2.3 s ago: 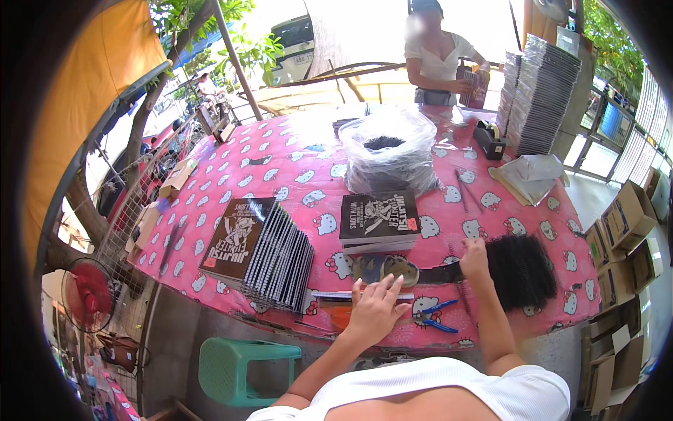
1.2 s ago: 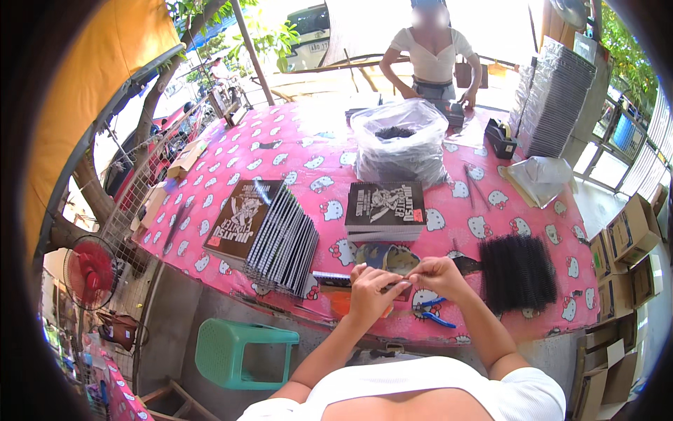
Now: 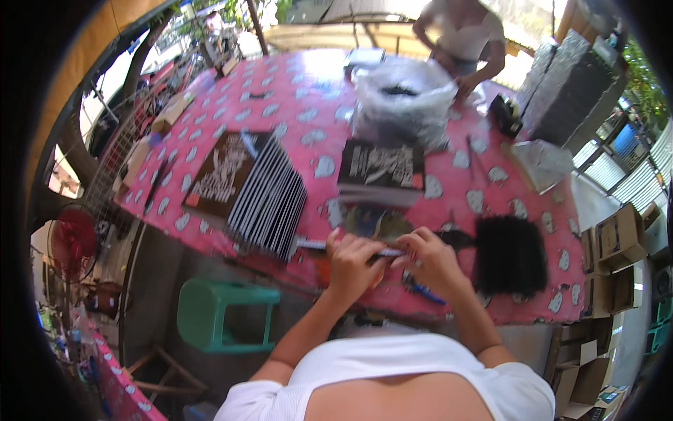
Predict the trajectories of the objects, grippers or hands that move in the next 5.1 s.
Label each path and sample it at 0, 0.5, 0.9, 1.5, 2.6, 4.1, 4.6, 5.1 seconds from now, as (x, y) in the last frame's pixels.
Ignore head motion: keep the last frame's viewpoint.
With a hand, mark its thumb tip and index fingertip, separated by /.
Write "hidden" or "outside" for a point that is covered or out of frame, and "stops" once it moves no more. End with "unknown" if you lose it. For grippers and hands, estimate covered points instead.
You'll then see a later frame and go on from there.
blue slipper: (376, 224) (379, 226) (397, 217) (400, 227) (342, 221) (381, 230) stops
black spiral coil: (408, 254) (412, 268) (404, 263) (391, 253) (354, 247) (348, 251) stops
left hand: (383, 257)/(381, 249) (381, 267)/(377, 257) (374, 264)/(361, 255) (376, 253)/(362, 235) (302, 242)/(302, 232) outside outside outside
right hand: (402, 254)/(406, 247) (397, 246)/(404, 233) (405, 235)/(409, 218) (402, 236)/(401, 222) (365, 227)/(359, 213) (522, 369)/(477, 378) outside (505, 403)/(474, 412)

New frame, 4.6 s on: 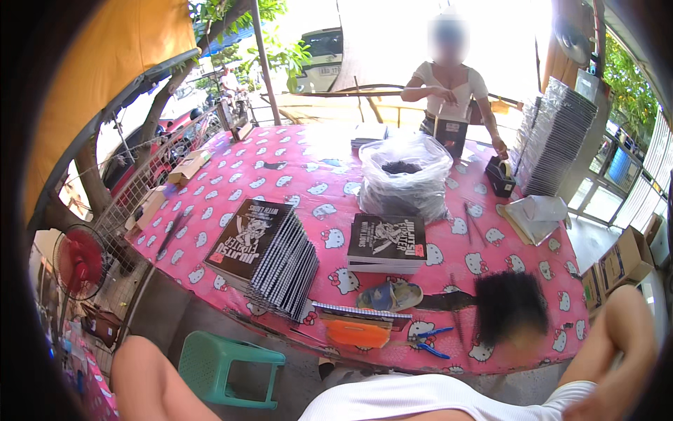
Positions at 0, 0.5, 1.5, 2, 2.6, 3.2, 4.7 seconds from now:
blue-handled cutting pliers: (427, 340) (427, 340) (429, 336) (403, 344) (401, 352) (420, 345) (420, 345)
black Jiujitsu notebook: (360, 315) (360, 315) (350, 298) (354, 310) (353, 309) (237, 235) (242, 241)
black Jiujitsu notebook: (388, 238) (388, 238) (388, 238) (388, 238) (388, 238) (388, 238) (352, 314)
black spiral coil: (360, 310) (360, 310) (350, 294) (385, 309) (385, 308) (263, 240) hidden
left hand: outside outside (328, 306)/(314, 292) (373, 337)/(370, 323) (375, 333)/(376, 328) (194, 244)/(191, 250) (337, 319)/(288, 294)

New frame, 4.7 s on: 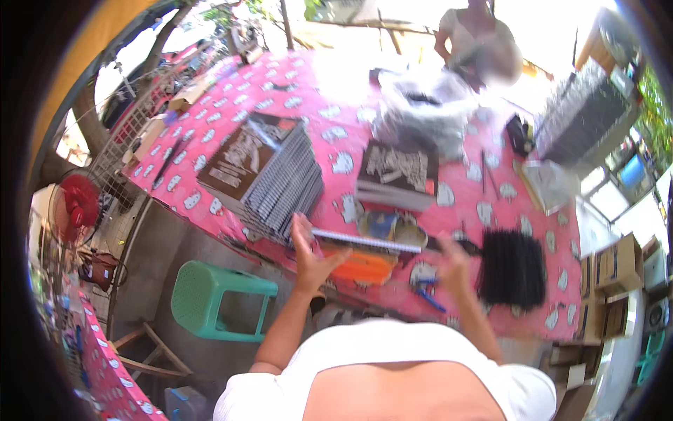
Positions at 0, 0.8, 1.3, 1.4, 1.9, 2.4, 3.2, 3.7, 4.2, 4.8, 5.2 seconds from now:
blue slipper: (392, 228) (392, 228) (392, 228) (392, 228) (392, 228) (392, 228) (392, 228) (392, 228) (395, 223) (414, 224) (387, 217)
black spiral coil: hidden (452, 253) (437, 267) (438, 266) (442, 253) (440, 253) (436, 254) (434, 252) (421, 254) (402, 250) (386, 241)
left hand: (348, 248)/(298, 214) (406, 252)/(405, 244) (401, 275)/(402, 266) (402, 274)/(402, 265) (404, 252)/(399, 241) (403, 252)/(398, 243) (404, 251)/(399, 243) (402, 250)/(393, 241) (395, 250)/(387, 238) (379, 249)/(370, 237) (357, 244)/(346, 229)
right hand: (435, 252)/(446, 235) (438, 257)/(435, 244) (425, 264)/(418, 260) (423, 264)/(416, 261) (423, 259)/(422, 242) (418, 251)/(422, 243) (413, 249)/(416, 243) (410, 245)/(415, 244) (410, 245)/(417, 230) (416, 237)/(412, 214) (400, 228)/(394, 208)

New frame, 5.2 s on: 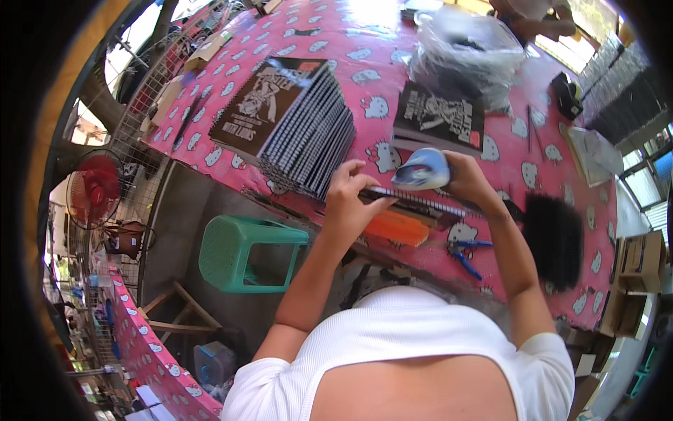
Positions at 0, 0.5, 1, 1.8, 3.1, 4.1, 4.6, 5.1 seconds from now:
blue slipper: (422, 171) (422, 160) (434, 178) stops
blue-handled cutting pliers: (464, 254) (464, 254) (464, 254) (436, 257) hidden hidden (485, 268) (485, 268)
black Jiujitsu notebook: (400, 202) (402, 204) (395, 186) (396, 194) (258, 102) stops
black Jiujitsu notebook: (440, 117) (440, 117) (440, 117) (440, 117) (440, 117) (428, 192) (404, 206) (428, 211)
black spiral coil: (421, 201) (419, 202) (401, 184) (432, 202) (301, 108) hidden hidden hidden
black spiral coil: hidden hidden hidden hidden hidden (511, 229) (511, 229) (515, 207)
left hand: (386, 200)/(374, 183) (358, 191)/(350, 171) (363, 189)/(338, 182) (408, 233)/(410, 225) (197, 130)/(207, 125) (381, 184)/(376, 171) (375, 202)/(338, 155) (423, 206)/(396, 161)
right hand: (435, 182)/(429, 159) (414, 188)/(399, 166) (456, 230)/(465, 201) (439, 251)/(424, 252) (315, 62)/(333, 46) (456, 217)/(463, 201) (437, 233)/(447, 209) (510, 193)/(515, 185)

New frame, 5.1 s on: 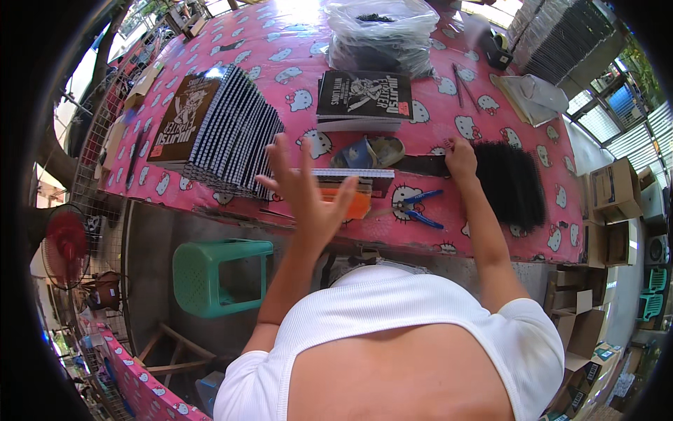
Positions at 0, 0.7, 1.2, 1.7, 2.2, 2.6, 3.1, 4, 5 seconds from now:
black Jiujitsu notebook: (352, 180) (326, 181) (327, 186) (327, 189) (329, 180) (329, 178) (328, 178) (334, 182) (340, 186)
black spiral coil: (454, 160) (413, 173) (413, 180) (412, 190) (403, 174) (399, 169) (395, 169) (387, 177) (360, 179)
left hand: (349, 178)/(306, 140) (378, 182)/(372, 171) (375, 190)/(373, 185) (372, 198)/(373, 190) (367, 181)/(359, 172) (369, 177)/(364, 167) (368, 174)/(360, 158) (360, 182)/(346, 173) (339, 187)/(324, 176)
right hand: (447, 149)/(449, 140) (398, 182)/(393, 172) (400, 184)/(392, 176) (399, 195)/(392, 188) (384, 178)/(388, 167) (386, 174)/(389, 166) (386, 172)/(389, 163) (389, 167)/(381, 148) (381, 162)/(371, 140)

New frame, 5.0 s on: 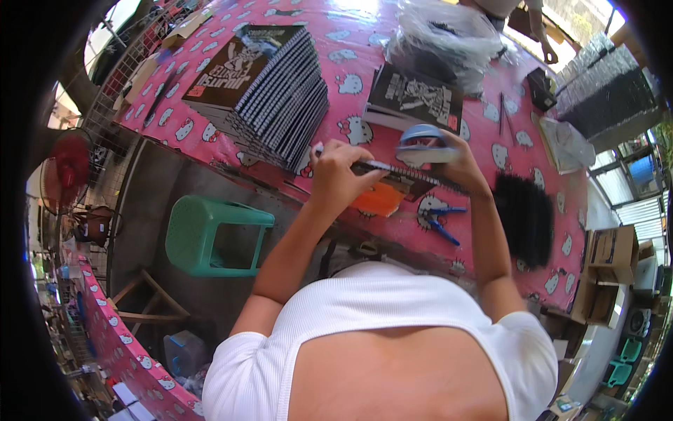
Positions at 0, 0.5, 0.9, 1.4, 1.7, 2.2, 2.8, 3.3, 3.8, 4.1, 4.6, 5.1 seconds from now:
blue slipper: (427, 145) (419, 138) (402, 122) (359, 130) (405, 140) (423, 159) (423, 159) (423, 159) (423, 159) (423, 159) (423, 159) hidden
blue-handled cutting pliers: (440, 221) (440, 221) (440, 221) (440, 221) (440, 221) (439, 217) (424, 209) (426, 210) (411, 210) (455, 212) (444, 200) (421, 243)
black Jiujitsu notebook: (384, 175) (388, 171) (381, 167) (379, 166) (384, 167) (355, 153) (359, 159) (360, 159) (353, 152) (239, 27) (253, 61) (218, 71)
black spiral coil: (410, 174) (407, 166) (393, 161) (382, 160) (385, 158) (397, 168) (399, 169) (399, 166) (386, 146) (283, 26) (285, 68) hidden
left hand: (382, 175)/(371, 160) (366, 158)/(350, 141) (356, 153)/(339, 132) (333, 150)/(329, 132) (338, 150)/(336, 133) (385, 194)/(372, 191) (379, 193)/(380, 187) (379, 191)/(381, 182) (361, 161)/(352, 160) (169, 65)/(167, 82) (196, 83)/(193, 83) (289, 149)/(281, 143)
right hand: (426, 164)/(422, 140) (404, 156)/(395, 128) (394, 147)/(383, 122) (377, 142)/(367, 120) (416, 171)/(423, 154) (435, 229)/(446, 206) (416, 225)/(424, 196) (412, 222)/(421, 196) (417, 207)/(408, 198) (449, 215)/(462, 200) (437, 204)/(453, 188) (456, 105)/(454, 110)

